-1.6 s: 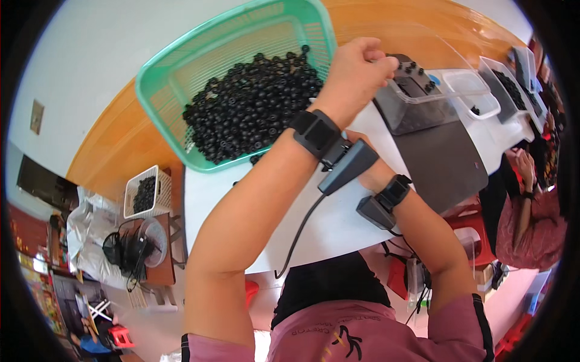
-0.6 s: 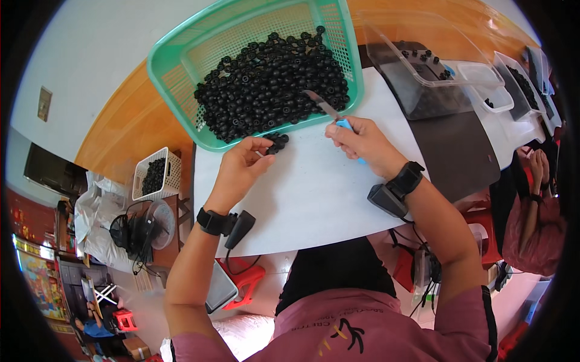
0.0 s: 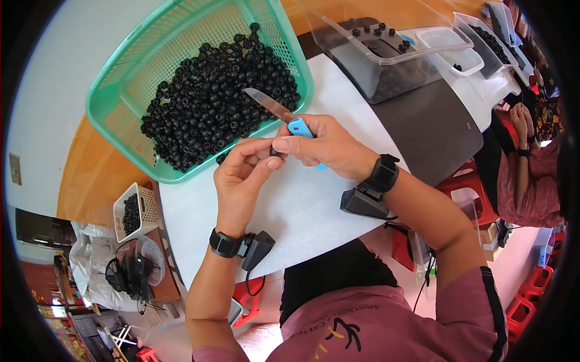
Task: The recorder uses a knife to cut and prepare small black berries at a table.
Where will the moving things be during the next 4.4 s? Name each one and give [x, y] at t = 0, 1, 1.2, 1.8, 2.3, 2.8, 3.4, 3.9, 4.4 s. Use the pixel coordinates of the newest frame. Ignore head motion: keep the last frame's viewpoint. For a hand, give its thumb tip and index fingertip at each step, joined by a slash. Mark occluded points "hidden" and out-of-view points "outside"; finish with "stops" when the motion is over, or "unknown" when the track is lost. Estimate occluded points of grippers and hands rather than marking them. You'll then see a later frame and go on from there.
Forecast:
small knife with blue handle: [292, 120] [277, 153] [277, 155] [277, 154] [280, 140] [280, 136] [280, 136] [288, 130] [279, 145]
small round black berry: [275, 151] [258, 147] [259, 147] [260, 148] [254, 155] [268, 153] [269, 154] [280, 151] [271, 139]
left hand: [275, 162]/[271, 142] [254, 156]/[256, 142] [255, 157]/[255, 142] [256, 158]/[256, 143] [253, 165]/[253, 150] [270, 164]/[267, 149] [269, 165]/[271, 151] [276, 156]/[280, 148] [264, 150]/[268, 134]
right hand: [281, 143]/[280, 146] [279, 167]/[282, 153] [278, 169]/[281, 154] [279, 169]/[280, 155] [285, 150]/[290, 141] [277, 157]/[280, 154] [276, 152]/[282, 162] [277, 136]/[280, 151] [280, 159]/[290, 147]

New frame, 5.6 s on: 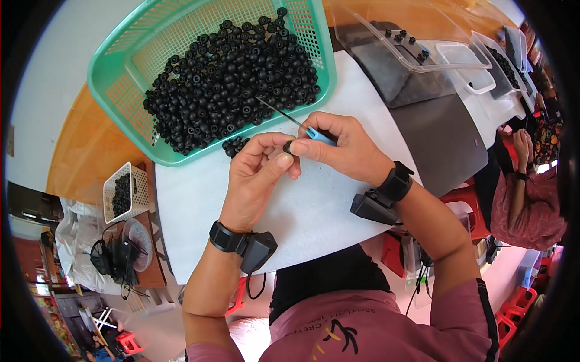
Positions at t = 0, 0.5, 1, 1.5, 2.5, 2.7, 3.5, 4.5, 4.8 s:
small knife with blue handle: [304, 128] [300, 127] [310, 110] [313, 109] [319, 106] [319, 108] stops
handful of black berries: hidden hidden hidden hidden [175, 139] [178, 140] [184, 138] [185, 134] [189, 135]
left hand: [285, 156]/[291, 140] [293, 157]/[293, 142] [295, 147]/[295, 130] [412, 63]/[395, 43] [170, 140]/[159, 128] [176, 143]/[166, 129] [186, 140]/[173, 128] [186, 134]/[173, 123] [190, 130]/[174, 120]
right hand: [297, 148]/[303, 148] [295, 150]/[306, 150] [301, 119]/[298, 130] [316, 110]/[310, 120] [311, 119]/[306, 126] [311, 119]/[306, 127] [309, 119]/[304, 128] stops

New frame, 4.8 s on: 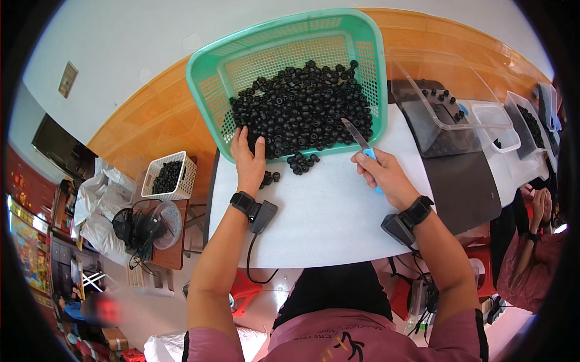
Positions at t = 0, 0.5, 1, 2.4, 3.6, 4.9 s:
handful of black berries: [257, 144] [264, 154] [269, 161] [277, 164] [278, 167] [272, 172]
left hand: [260, 139]/[247, 127] [257, 140]/[243, 127] [259, 140]/[249, 129] [268, 144]/[252, 130] [258, 146]/[256, 134] [237, 153]/[251, 145]

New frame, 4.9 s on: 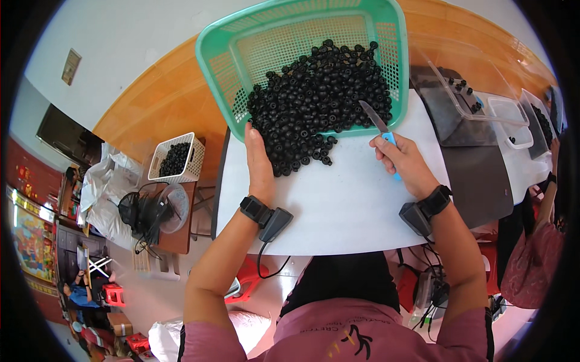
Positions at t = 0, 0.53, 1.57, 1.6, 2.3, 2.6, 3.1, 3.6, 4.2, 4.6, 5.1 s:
small knife with blue handle: [385, 133] [385, 133] [382, 135] [382, 136] [376, 142] [377, 140] [380, 140] [382, 139] [381, 140] [382, 138] [363, 162]
small round black berry: [327, 161] [327, 161] [337, 163] [343, 161] [355, 156] [357, 156] [360, 158] [358, 160] [355, 160] [354, 159] [345, 153]
left hand: [249, 133]/[263, 125] [254, 153]/[253, 145] [333, 173]/[334, 154] [343, 172]/[343, 152] [356, 165]/[358, 145] [361, 166]/[366, 149] [360, 165]/[358, 152] [359, 168]/[361, 150] [357, 167]/[359, 152] [355, 164]/[359, 151] [345, 156]/[346, 142]
right hand: [379, 140]/[373, 147] [379, 140]/[372, 148] [375, 144]/[368, 151] [375, 145]/[367, 152] [369, 152]/[362, 159] [366, 154]/[361, 158] [373, 149]/[365, 158] [371, 150]/[367, 158] [367, 153]/[364, 158] [370, 150]/[364, 156] [364, 172]/[366, 162]

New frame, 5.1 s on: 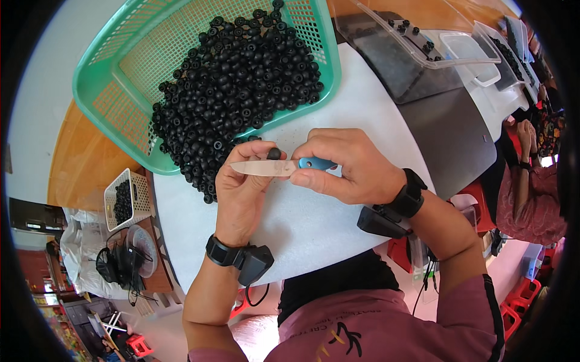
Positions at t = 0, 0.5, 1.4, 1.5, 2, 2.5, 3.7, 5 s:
small knife with blue handle: [295, 166] [295, 164] [300, 132] [301, 132] [305, 133] [295, 99] [318, 110] [318, 120]
small round black berry: [274, 154] [276, 156] [286, 160] [287, 161] [292, 158] [336, 130] hidden hidden
small round black berry: hidden hidden [178, 182] [178, 182] [178, 182] [178, 182] [181, 180] [295, 154]
left hand: [270, 166]/[268, 144] [272, 169]/[271, 146] [285, 171]/[284, 151] [284, 171]/[286, 152] [289, 167]/[293, 152] [327, 134]/[332, 124] [184, 188]/[180, 174] [297, 166]/[292, 145]
right hand: [300, 180]/[301, 163] [299, 180]/[300, 162] [297, 162]/[299, 155] [299, 158]/[298, 155] [297, 158]/[301, 154] [302, 131]/[297, 136] [309, 128]/[309, 137] [302, 147]/[303, 149]

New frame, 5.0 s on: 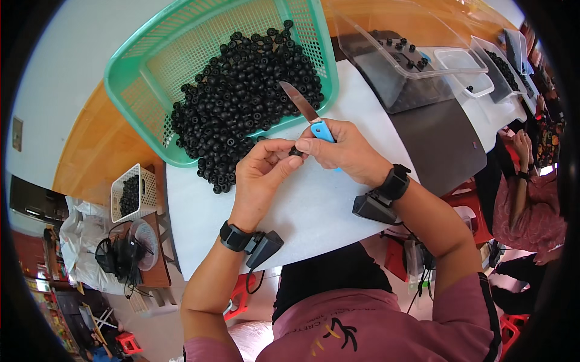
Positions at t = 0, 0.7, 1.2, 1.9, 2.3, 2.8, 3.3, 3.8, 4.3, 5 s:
small knife with blue handle: [316, 122] [303, 149] [300, 157] [299, 158] [299, 158] [299, 158] [299, 158] [302, 143] [303, 134] [303, 145]
small round black berry: [296, 151] [290, 152] [286, 152] [285, 154] [284, 153] [285, 153] [285, 154] [293, 158] [291, 155] [288, 154]
left hand: [298, 161]/[294, 144] [281, 159]/[282, 146] [282, 162]/[282, 147] [281, 164]/[282, 147] [281, 163]/[280, 146] [284, 166]/[281, 147] [282, 165]/[281, 146] [292, 167]/[290, 151] [286, 165]/[289, 147] [284, 162]/[284, 145]
right hand: [302, 144]/[303, 147] [308, 157]/[310, 151] [304, 169]/[307, 155] [303, 170]/[306, 158] [303, 171]/[306, 157] [301, 170]/[306, 156] [302, 170]/[305, 158] [300, 166]/[307, 156] [301, 154]/[303, 155] [300, 171]/[306, 157]

